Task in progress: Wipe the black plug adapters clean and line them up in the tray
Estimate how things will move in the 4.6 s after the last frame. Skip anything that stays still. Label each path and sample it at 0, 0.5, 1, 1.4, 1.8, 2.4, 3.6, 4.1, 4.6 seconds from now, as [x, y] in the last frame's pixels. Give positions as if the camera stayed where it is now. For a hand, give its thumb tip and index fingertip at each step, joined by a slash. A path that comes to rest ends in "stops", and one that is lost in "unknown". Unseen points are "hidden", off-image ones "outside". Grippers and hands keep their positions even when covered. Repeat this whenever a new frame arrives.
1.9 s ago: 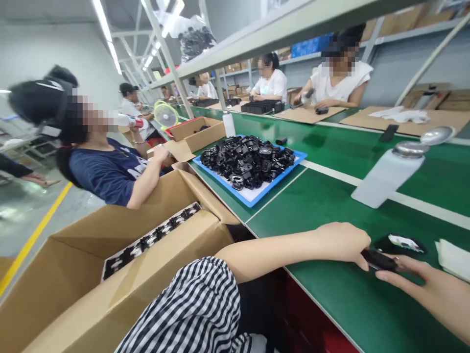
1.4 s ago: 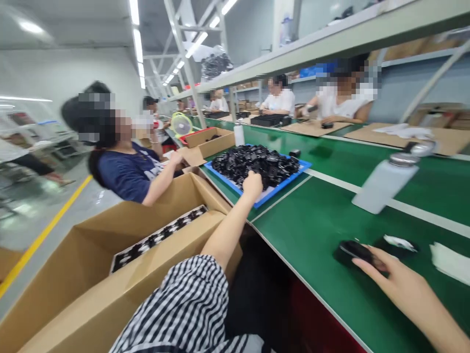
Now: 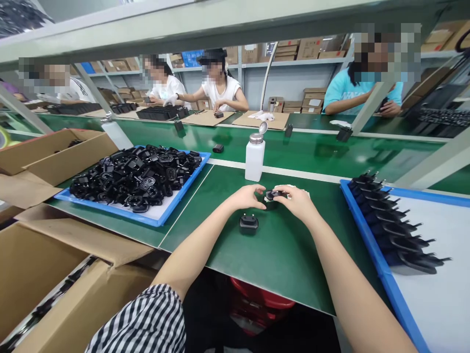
black plug adapter: [249, 225] [249, 225] [249, 225] [249, 225] [252, 226] outside hidden hidden hidden
black plug adapter: [268, 198] [272, 203] [274, 201] [268, 205] [252, 215] [462, 290] [410, 264] stops
black plug adapter: [218, 149] [218, 149] [218, 149] [218, 149] [218, 149] [218, 149] hidden [281, 185] [248, 202]
black pronged adapter cover: [278, 193] [273, 197] [274, 197] [270, 200] hidden hidden hidden hidden hidden
left hand: [265, 208]/[265, 190] [271, 204]/[269, 198] [270, 207]/[264, 204] [246, 214]/[252, 199] [249, 241]/[248, 212] [306, 239]/[301, 233] [296, 159]/[287, 150] [282, 197]/[279, 173] [252, 213]/[255, 193]
right hand: [277, 196]/[272, 193] [274, 202]/[270, 195] [274, 204]/[273, 200] [269, 205]/[268, 197] [254, 237]/[251, 210] [453, 320]/[453, 277] unknown

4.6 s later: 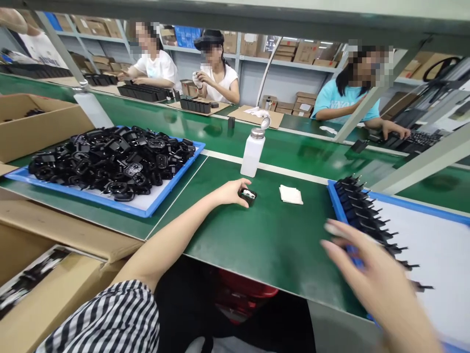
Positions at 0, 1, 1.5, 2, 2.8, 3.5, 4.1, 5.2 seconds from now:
black plug adapter: [247, 196] [255, 206] [256, 206] [257, 207] [259, 209] stops
black pronged adapter cover: hidden hidden hidden hidden hidden [265, 179] [264, 202] [263, 203]
small white wiping cloth: [330, 228] [255, 196] [258, 199] [258, 199] [306, 196] [275, 198] [279, 207] [272, 205]
left hand: [248, 207]/[251, 188] [258, 216]/[254, 209] [259, 216]/[254, 209] [259, 216]/[254, 208] [161, 178]/[160, 172] [259, 181]/[256, 176] [250, 208]/[256, 192] [255, 212]/[259, 203]
right hand: [321, 236]/[323, 221] [260, 198]/[253, 197] [263, 201]/[256, 204] [266, 198]/[260, 200] [280, 196]/[287, 186] [281, 195]/[272, 191] [266, 205]/[264, 199] [264, 210]/[266, 209]

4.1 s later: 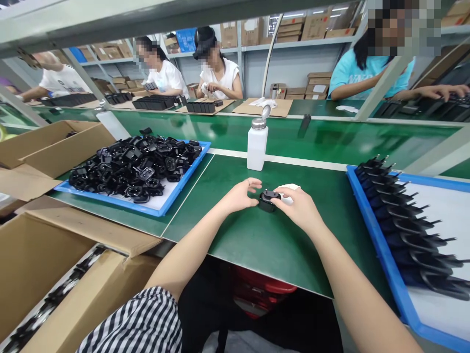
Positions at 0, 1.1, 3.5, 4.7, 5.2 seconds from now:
stack of white wipes: [291, 189] hidden [289, 204] [268, 189] [252, 183]
left hand: [256, 202]/[262, 186] [261, 206]/[266, 197] [276, 282]/[292, 290] unknown
right hand: [273, 198]/[270, 192] [271, 203]/[274, 203] [299, 193]/[295, 190] [269, 185]/[270, 180] unknown

